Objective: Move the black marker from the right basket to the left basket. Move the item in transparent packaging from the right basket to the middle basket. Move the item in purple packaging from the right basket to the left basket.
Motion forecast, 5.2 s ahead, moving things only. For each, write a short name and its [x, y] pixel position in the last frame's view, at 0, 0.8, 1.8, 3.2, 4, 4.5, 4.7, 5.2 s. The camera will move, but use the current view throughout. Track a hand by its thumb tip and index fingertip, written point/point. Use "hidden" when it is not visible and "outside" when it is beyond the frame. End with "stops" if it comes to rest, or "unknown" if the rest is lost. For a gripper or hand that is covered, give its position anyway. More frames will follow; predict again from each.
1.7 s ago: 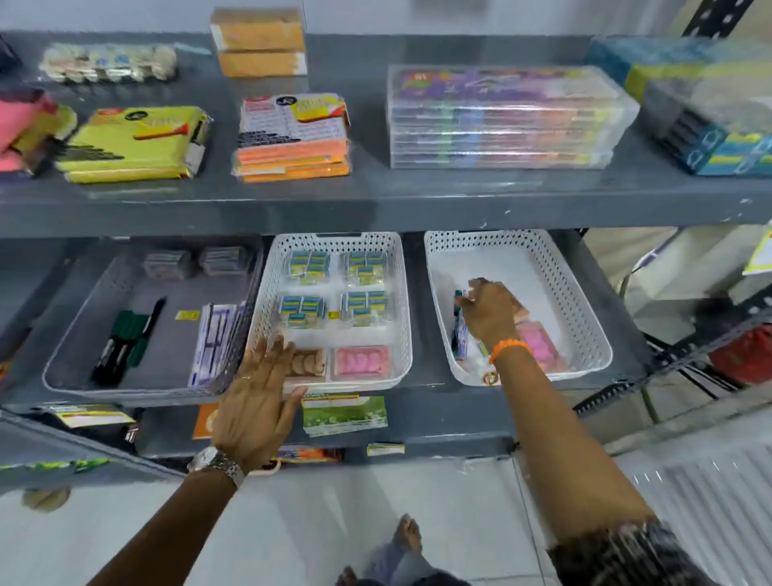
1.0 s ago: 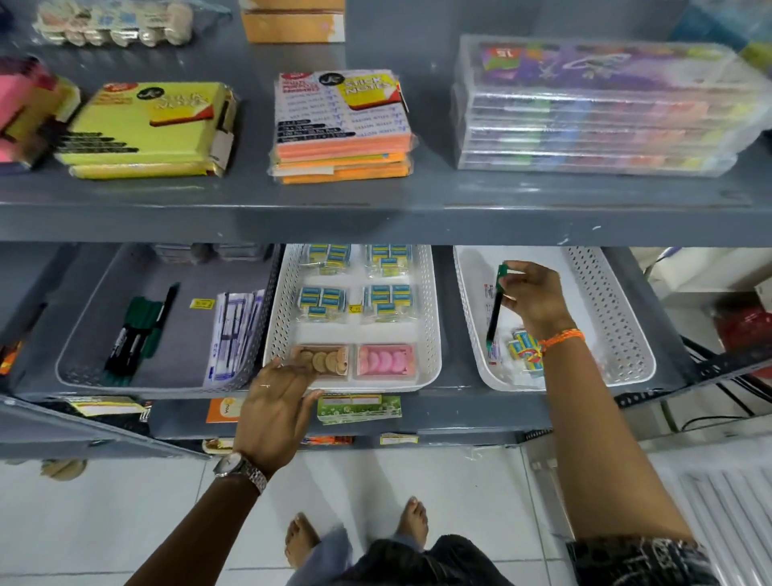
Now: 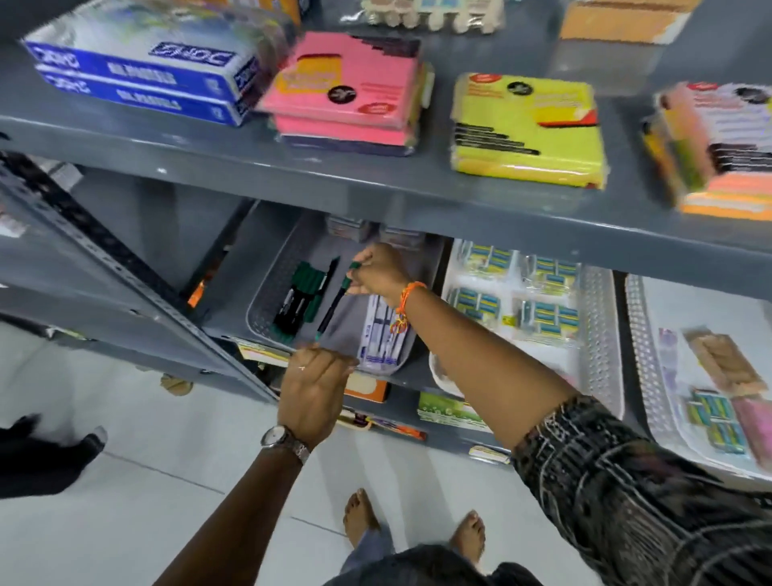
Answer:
black marker with green cap: [337, 300] [321, 310] stops
clear pack of blue-yellow erasers: [716, 420] [716, 420] [711, 413] [473, 306] [485, 312] stops
slim purple-white packet: [669, 356] [669, 356] [669, 356] [669, 356] [661, 359] [700, 351] [661, 328] [397, 301]
left hand: [339, 365]/[350, 362] [346, 364]/[357, 359] [375, 367]/[387, 356] [382, 371]/[392, 362] [381, 369]/[390, 360] [385, 371]/[393, 360] [394, 376]/[393, 359] [328, 357]/[323, 356]
right hand: [351, 281]/[353, 272] [429, 278]/[427, 262] [698, 426]/[750, 415] [485, 331]/[483, 291] [654, 365]/[667, 364] [708, 343]/[707, 339] [668, 311]/[671, 310] [402, 301]/[407, 289]

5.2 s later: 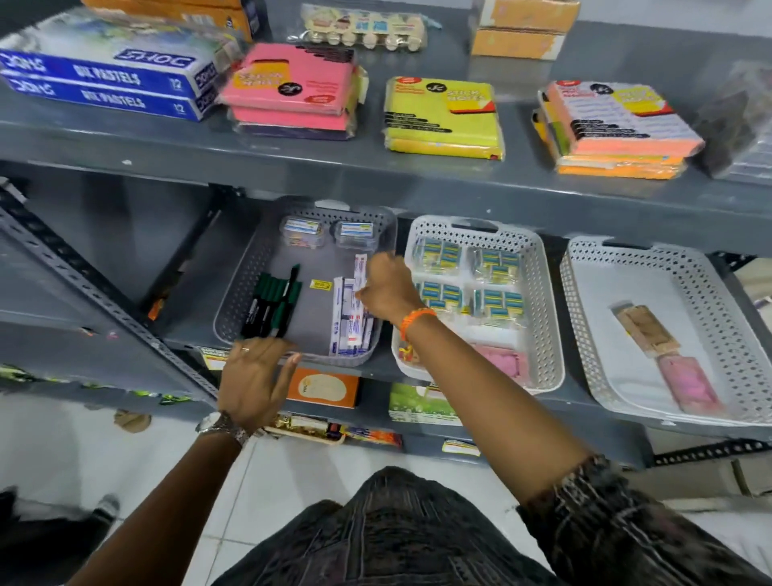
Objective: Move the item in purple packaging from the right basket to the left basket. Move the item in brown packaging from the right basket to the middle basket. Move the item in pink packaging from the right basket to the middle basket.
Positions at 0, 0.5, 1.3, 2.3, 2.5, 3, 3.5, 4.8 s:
slim purple-white packet: [358, 296] [355, 312] stops
brown biscuit-shaped eraser pack: hidden hidden [639, 322] [614, 301] [534, 292] [429, 345] stops
pink eraser pack: [689, 383] [689, 383] [689, 383] [689, 383] [689, 383] [689, 383] [689, 383] [543, 322]
left hand: [294, 350]/[290, 352] [292, 353]/[292, 356] [359, 363]/[365, 340] [354, 362]/[363, 340] [352, 362]/[362, 340] [350, 364]/[363, 340] [359, 361]/[362, 338] [366, 357]/[360, 340]
right hand: [363, 294]/[366, 283] [374, 294]/[376, 282] [630, 322]/[644, 327] [602, 326]/[627, 307] [530, 322]/[542, 291] [452, 359]/[440, 329] [519, 336]/[521, 300] [540, 354]/[527, 315]

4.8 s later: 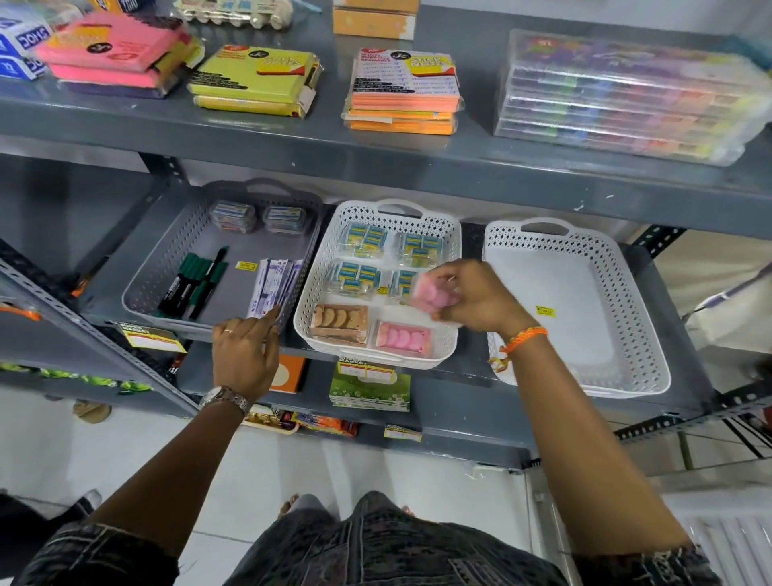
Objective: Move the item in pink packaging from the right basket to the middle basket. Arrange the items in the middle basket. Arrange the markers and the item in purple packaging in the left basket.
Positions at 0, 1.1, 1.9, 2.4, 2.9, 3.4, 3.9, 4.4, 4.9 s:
black marker with green cap: [206, 291] [206, 291] [206, 291] [206, 291] [206, 291] [206, 291] [208, 294] [220, 244] [216, 293]
brown biscuit-shaped eraser pack: [339, 320] [356, 326] [342, 321] stops
pink eraser pack: [434, 294] [393, 331] [406, 332] stops
left hand: [270, 328]/[270, 313] [343, 341]/[352, 320] [355, 304]/[366, 256] [347, 299]/[365, 264] [190, 287]/[186, 260] [136, 294]/[139, 273] [130, 294]/[135, 270] [130, 296]/[135, 270] [151, 288]/[146, 256]
right hand: [432, 325]/[425, 289] [405, 351]/[404, 337] [411, 314]/[413, 273] [426, 316]/[420, 288] [330, 270]/[326, 245] [215, 273]/[198, 268] [215, 290]/[199, 290] [224, 235]/[231, 218] [236, 266]/[237, 257]

